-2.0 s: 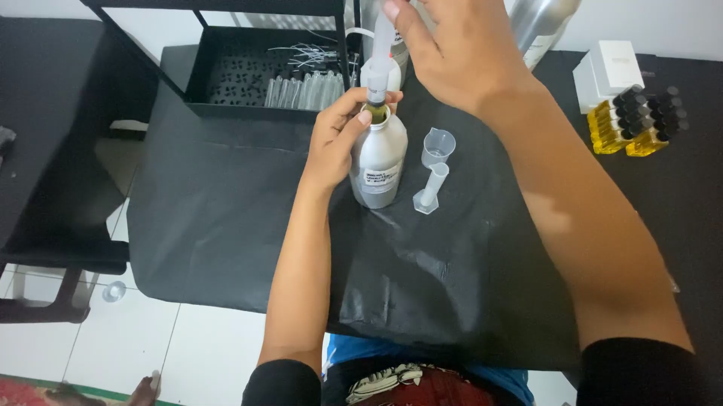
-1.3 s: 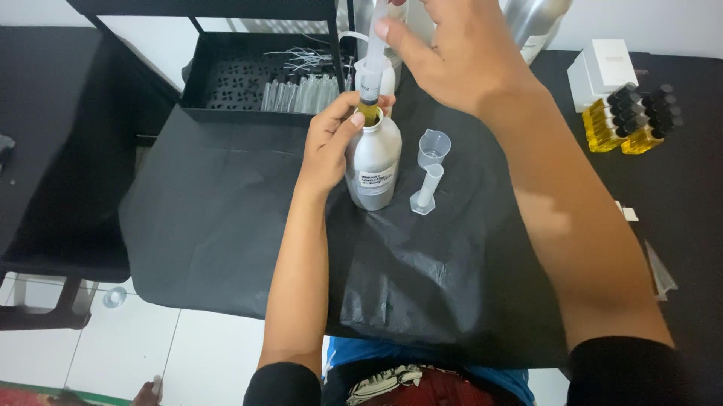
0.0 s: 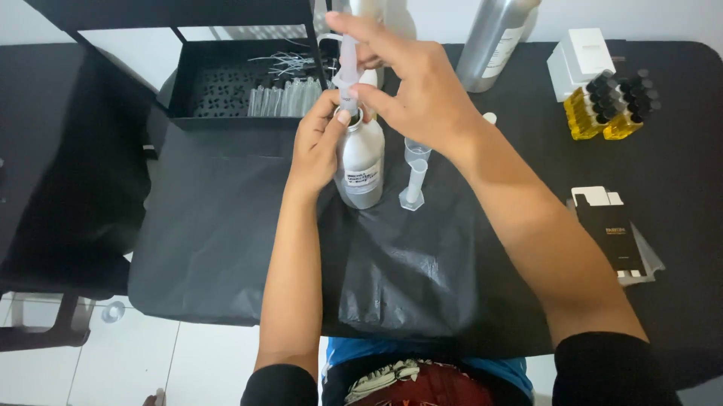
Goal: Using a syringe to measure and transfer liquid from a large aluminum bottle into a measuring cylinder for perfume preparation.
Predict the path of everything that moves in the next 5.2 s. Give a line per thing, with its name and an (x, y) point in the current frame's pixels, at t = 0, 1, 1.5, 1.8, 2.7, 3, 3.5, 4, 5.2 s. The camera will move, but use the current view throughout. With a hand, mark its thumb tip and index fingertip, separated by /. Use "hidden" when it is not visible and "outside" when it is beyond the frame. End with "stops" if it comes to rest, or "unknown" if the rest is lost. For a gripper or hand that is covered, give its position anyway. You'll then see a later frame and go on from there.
clear plastic syringe: (348, 79) (347, 98) (346, 107) (346, 114) (349, 107) (349, 104) (353, 109) (345, 99) (347, 110)
left hand: (345, 110)/(359, 115) (343, 112)/(359, 116) (344, 113)/(358, 105) (345, 116)/(359, 107) (344, 117)/(355, 102) (351, 112)/(357, 92) (363, 123)/(374, 100) (351, 119)/(365, 93) (349, 119)/(367, 106)
right hand: (354, 89)/(333, 23) (354, 89)/(340, 70) (352, 108)/(336, 86) (353, 117)/(338, 93) (360, 114)/(343, 82) (354, 111)/(338, 84) (358, 110)/(349, 102) (345, 94)/(340, 93) (348, 104)/(342, 106)

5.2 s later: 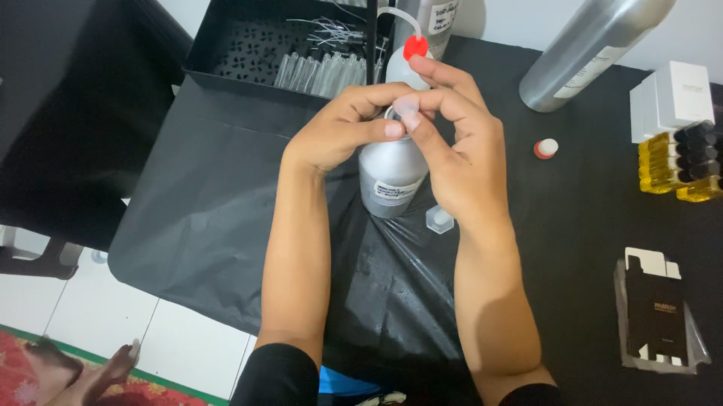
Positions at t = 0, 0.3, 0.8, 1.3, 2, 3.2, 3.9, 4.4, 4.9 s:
clear plastic syringe: (404, 115) (407, 111) (407, 108) (403, 104) (399, 89) (383, 76) (375, 70) (403, 59) (395, 68)
left hand: (403, 128)/(428, 113) (405, 129)/(429, 113) (403, 128)/(430, 100) (401, 129)/(430, 108) (396, 92)/(413, 82) (381, 59)/(395, 38) (354, 45)/(370, 43) (395, 64)/(415, 43) (387, 60)/(402, 53)
right hand: (409, 109)/(398, 110) (410, 105)/(400, 99) (430, 116)/(423, 113) (417, 116)/(386, 101) (427, 138)/(416, 72) (401, 114)/(381, 87) (401, 118)/(390, 100) (403, 110)/(396, 100) (391, 126)/(393, 108)

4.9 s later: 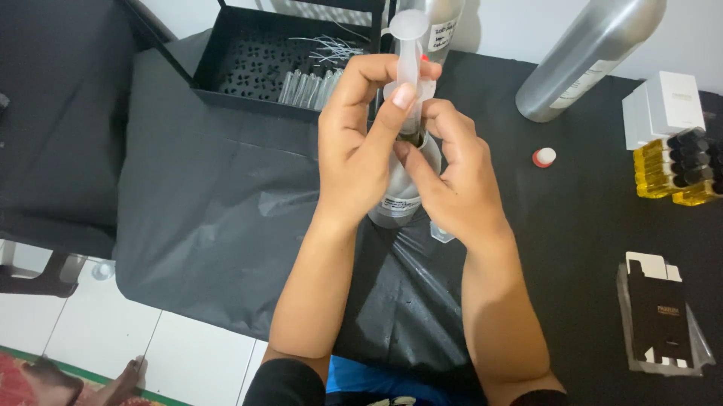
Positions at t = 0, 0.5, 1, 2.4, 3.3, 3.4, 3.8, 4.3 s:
clear plastic syringe: (409, 90) (405, 93) (432, 91) (399, 90) (401, 93) (407, 94) (431, 82) (446, 108)
left hand: (405, 86)/(418, 79) (400, 89)/(410, 78) (414, 97)/(428, 82) (393, 86)/(393, 74) (391, 91)/(395, 77) (400, 89)/(398, 65) (428, 110)/(424, 53) (445, 133)/(448, 96)
right hand: (404, 143)/(405, 126) (413, 146)/(403, 129) (408, 137)/(397, 106) (412, 144)/(408, 137) (411, 147)/(402, 129) (409, 143)/(406, 129) (413, 125)/(403, 102) (446, 142)/(518, 65)

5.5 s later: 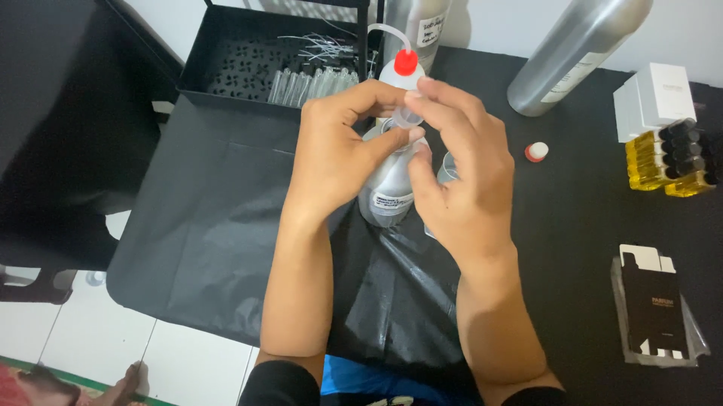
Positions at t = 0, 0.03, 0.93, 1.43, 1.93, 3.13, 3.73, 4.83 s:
clear plastic syringe: (407, 117) (406, 117) (394, 131) (397, 130) (399, 133) (402, 132) (399, 132) (402, 121)
left hand: (416, 132)/(418, 108) (415, 132)/(417, 108) (391, 132)/(405, 124) (394, 131)/(404, 126) (383, 125)/(410, 119) (386, 135)/(416, 122) stops
right hand: (428, 144)/(412, 105) (425, 142)/(410, 103) (405, 131)/(395, 107) (403, 132)/(400, 110) (420, 129)/(397, 114) (410, 129)/(397, 128) (404, 127)/(397, 131) (413, 96)/(401, 101)

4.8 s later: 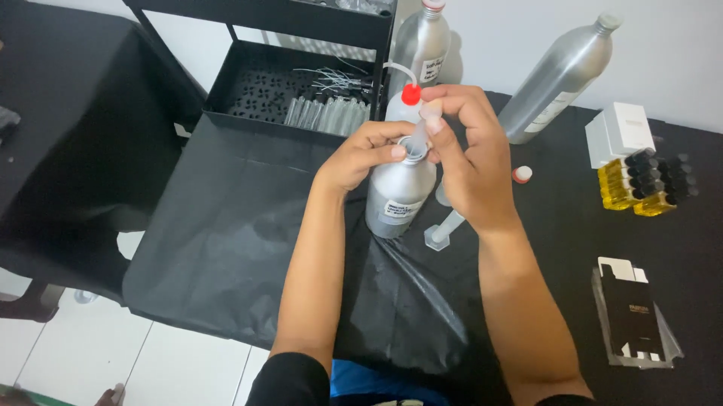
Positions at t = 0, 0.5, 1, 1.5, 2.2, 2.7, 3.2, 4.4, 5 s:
left hand: (407, 149)/(430, 138) (413, 151)/(434, 139) (407, 149)/(426, 137) (413, 148)/(427, 130) (411, 141)/(426, 134) (409, 142)/(428, 133) (411, 147)/(432, 116) (410, 146)/(431, 129) (405, 148)/(431, 133)
right hand: (435, 114)/(423, 119) (435, 112)/(423, 114) (436, 113)/(424, 108) (428, 132)/(428, 114) (419, 142)/(423, 133) (422, 142)/(421, 126) (422, 131)/(424, 122) (419, 131)/(430, 144) (425, 120)/(432, 113)

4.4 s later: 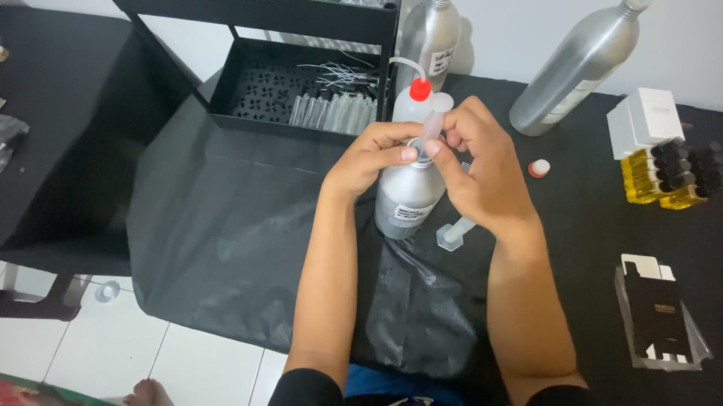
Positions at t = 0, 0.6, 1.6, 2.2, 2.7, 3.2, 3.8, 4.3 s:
clear plastic syringe: (429, 133) (431, 134) (431, 138) (430, 134) (433, 130) (437, 121) (434, 113) (436, 102)
left hand: (420, 151)/(442, 132) (414, 155)/(442, 137) (416, 155)/(442, 149) (416, 155)/(442, 147) (419, 154)/(441, 150) (416, 152)/(445, 142) (416, 145)/(440, 141) (422, 143)/(426, 150)
right hand: (429, 137)/(442, 150) (435, 126)/(443, 119) (437, 115)/(441, 122) (436, 105)/(444, 115) (438, 98)/(445, 107) (459, 60)/(458, 70) (452, 38)/(452, 49) (457, 29)/(463, 35)

